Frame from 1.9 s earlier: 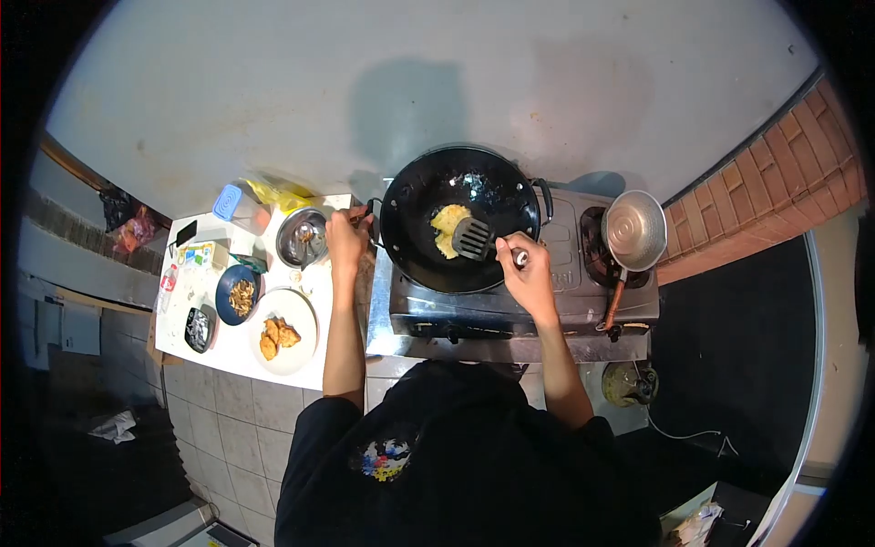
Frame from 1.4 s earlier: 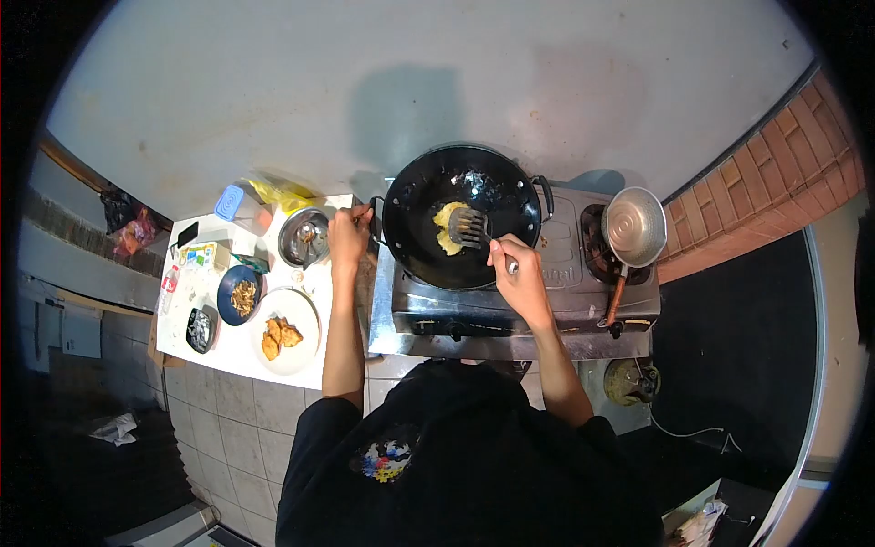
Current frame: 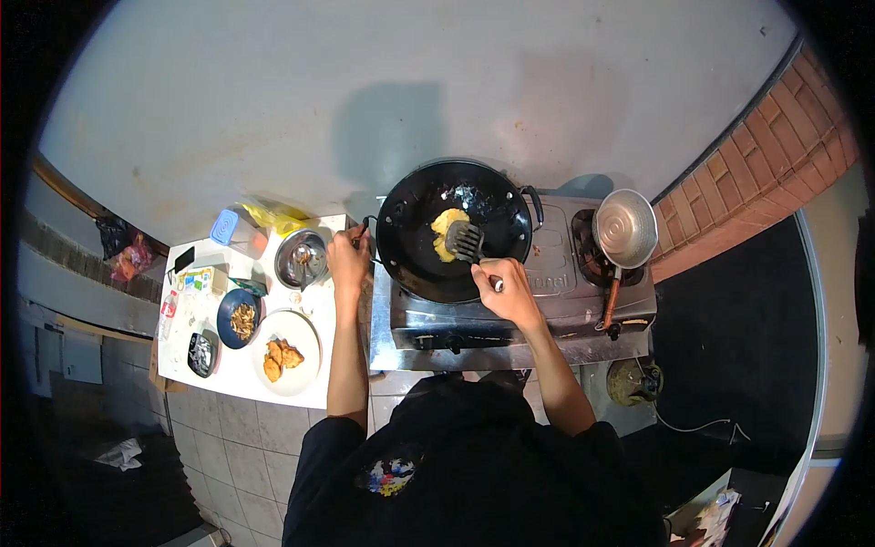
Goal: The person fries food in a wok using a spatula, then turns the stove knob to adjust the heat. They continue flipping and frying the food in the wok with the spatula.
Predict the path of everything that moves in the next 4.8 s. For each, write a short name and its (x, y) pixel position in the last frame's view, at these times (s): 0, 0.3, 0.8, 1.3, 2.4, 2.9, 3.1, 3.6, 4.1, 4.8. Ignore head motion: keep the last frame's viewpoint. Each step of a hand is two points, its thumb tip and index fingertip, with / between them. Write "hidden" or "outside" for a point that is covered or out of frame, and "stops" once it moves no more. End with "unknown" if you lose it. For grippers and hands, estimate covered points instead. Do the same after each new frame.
black slotted spatula: (477, 257) (486, 247) (485, 250) (492, 248) (472, 255) (468, 253) (468, 253) (466, 265) (463, 274) (482, 259)
large round yellow fritter: (450, 220) (447, 224) (447, 226) (447, 226) (449, 228) (449, 236) (450, 237) (451, 241) (449, 237) (454, 231)
metal fork: (358, 237) (352, 236) (353, 238) (349, 236) (349, 238) (347, 238) (342, 237) (340, 236) (341, 243) (352, 244)
left hand: (365, 232)/(359, 227) (360, 235)/(360, 226) (362, 234)/(357, 227) (362, 233)/(355, 232) (361, 234)/(355, 230) (363, 231)/(353, 226) (361, 231)/(346, 224) (355, 226)/(341, 223) (355, 230)/(345, 230) (365, 239)/(358, 235)
right hand: (476, 268)/(487, 280) (488, 258)/(499, 274) (490, 255)/(500, 271) (498, 252)/(506, 267) (477, 256)/(478, 264) (479, 259)/(479, 269) (478, 264)/(478, 274) (467, 282)/(472, 289) (461, 297)/(474, 304) (496, 247)/(503, 270)

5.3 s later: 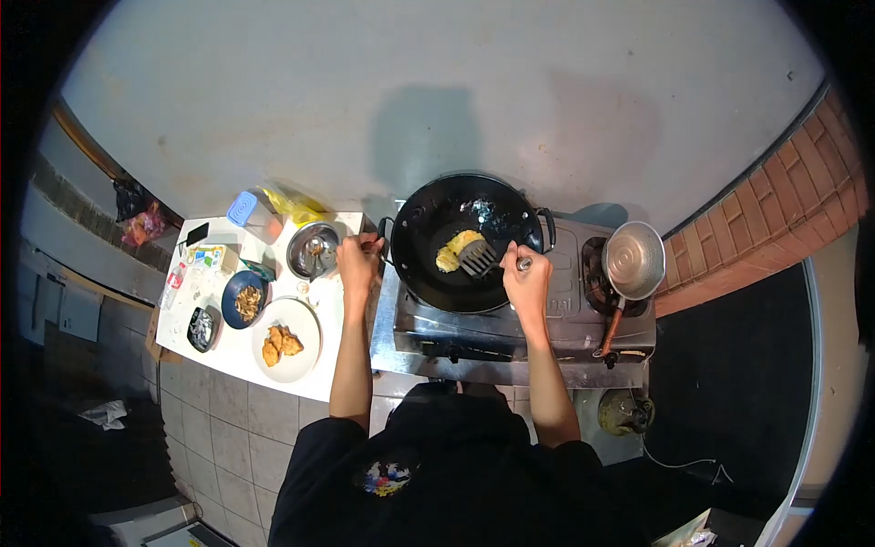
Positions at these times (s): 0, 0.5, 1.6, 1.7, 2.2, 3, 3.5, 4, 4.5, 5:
black slotted spatula: (496, 263) (497, 250) (493, 256) (493, 256) (492, 261) (502, 254) (502, 253) (502, 246) (514, 246) (511, 250)
right hand: (511, 243)/(512, 266) (515, 226)/(512, 246) (506, 233)/(508, 248) (510, 233)/(509, 248) (513, 237)/(515, 254) (517, 230)/(518, 249) (514, 230)/(517, 248) (509, 221)/(518, 237) (517, 219)/(526, 232) (516, 219)/(526, 236)

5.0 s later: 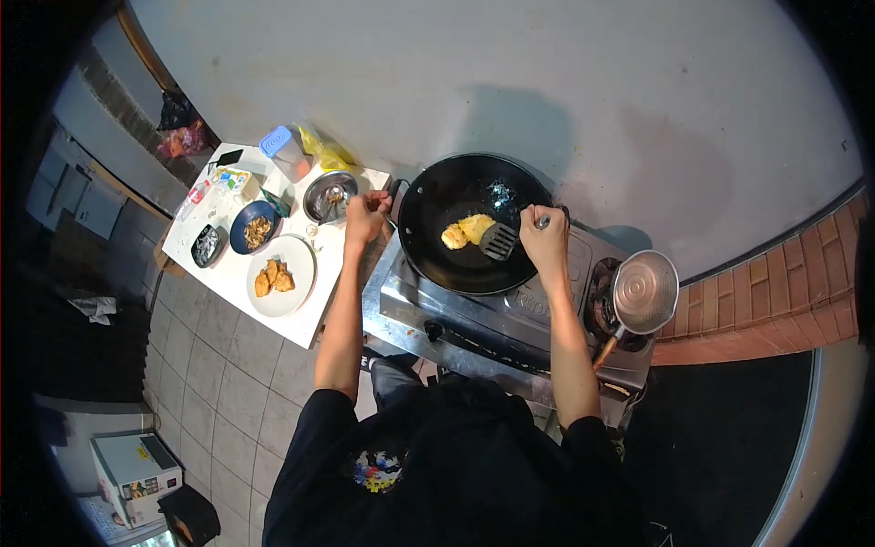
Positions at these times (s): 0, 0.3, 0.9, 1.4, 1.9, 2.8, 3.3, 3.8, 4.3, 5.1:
right hand: (529, 208)/(535, 228) (531, 203)/(535, 224) (538, 203)/(543, 225) (535, 212)/(537, 233) (530, 213)/(533, 233) (528, 216)/(527, 234) (524, 212)/(525, 232) (525, 230)/(531, 251) (533, 229)/(535, 251) (528, 217)/(532, 240)

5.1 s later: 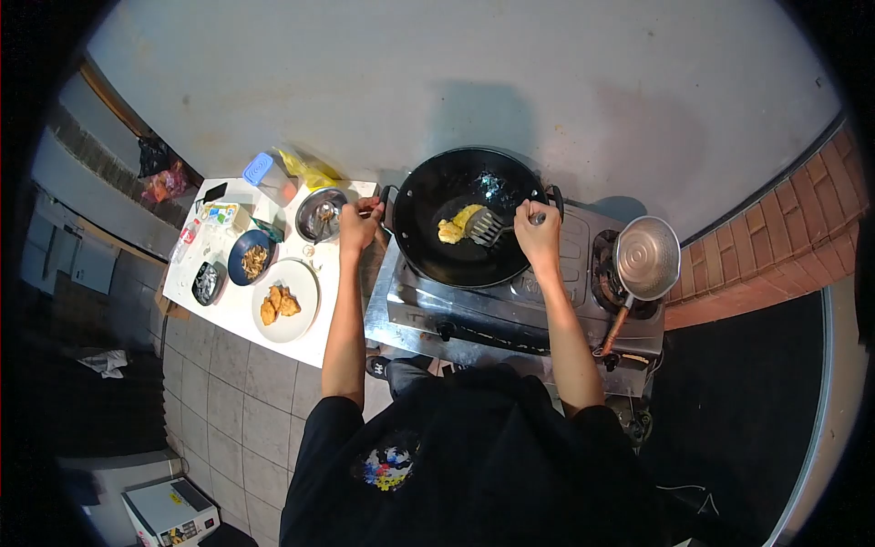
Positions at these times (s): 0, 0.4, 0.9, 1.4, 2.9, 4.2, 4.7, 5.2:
black slotted spatula: (503, 227) (503, 224) (507, 226) (503, 221) (501, 216) (497, 212) stops
right hand: (521, 202)/(528, 224) (520, 195)/(527, 216) (524, 197)/(533, 219) (513, 192)/(519, 209) (510, 194)/(515, 212) (503, 186)/(510, 200) (493, 189)/(502, 202) (496, 190)/(501, 202)

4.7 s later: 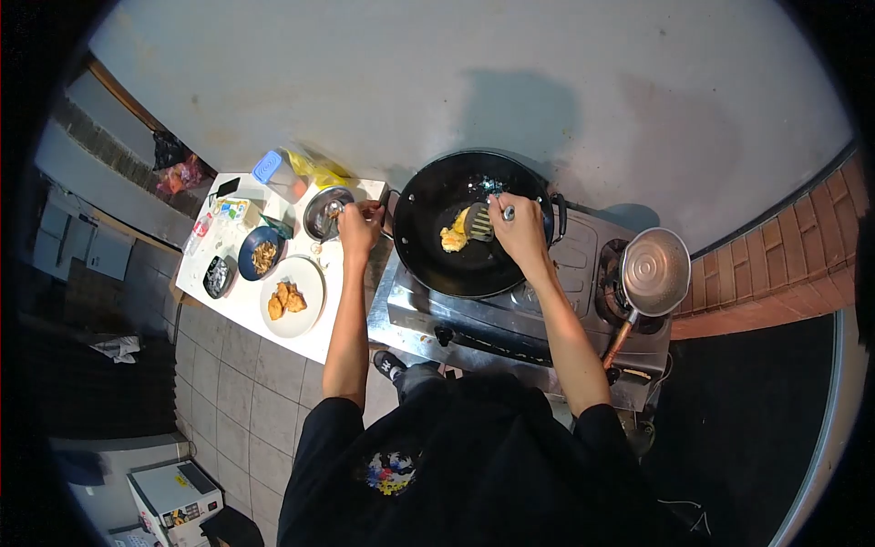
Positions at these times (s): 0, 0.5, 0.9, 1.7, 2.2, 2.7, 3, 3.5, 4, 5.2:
black slotted spatula: (489, 220) (489, 221) (486, 221) (505, 231) (521, 224) (500, 224) (497, 219) (480, 211) (486, 232) (486, 228)
large round yellow fritter: (469, 220) (473, 224) (471, 222) (472, 221) (469, 222) (469, 222) (453, 218) (443, 227) stops
right hand: (491, 198)/(501, 212) (495, 198)/(500, 210) (493, 201)/(500, 216) (518, 210)/(523, 231) (528, 200)/(536, 219) (508, 194)/(520, 213) (510, 187)/(520, 208) (497, 183)/(497, 206) (502, 199)/(507, 219) (496, 200)/(502, 216)

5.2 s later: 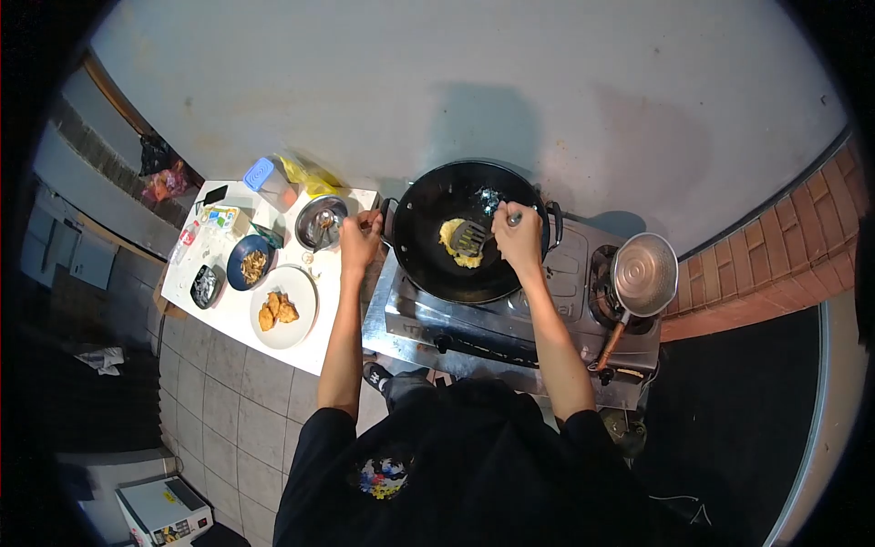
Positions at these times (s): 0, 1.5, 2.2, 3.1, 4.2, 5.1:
right hand: (497, 207)/(502, 223) (504, 204)/(505, 228) (504, 213)/(502, 234) (519, 216)/(508, 232) (512, 229)/(507, 239) (517, 225)/(512, 237)

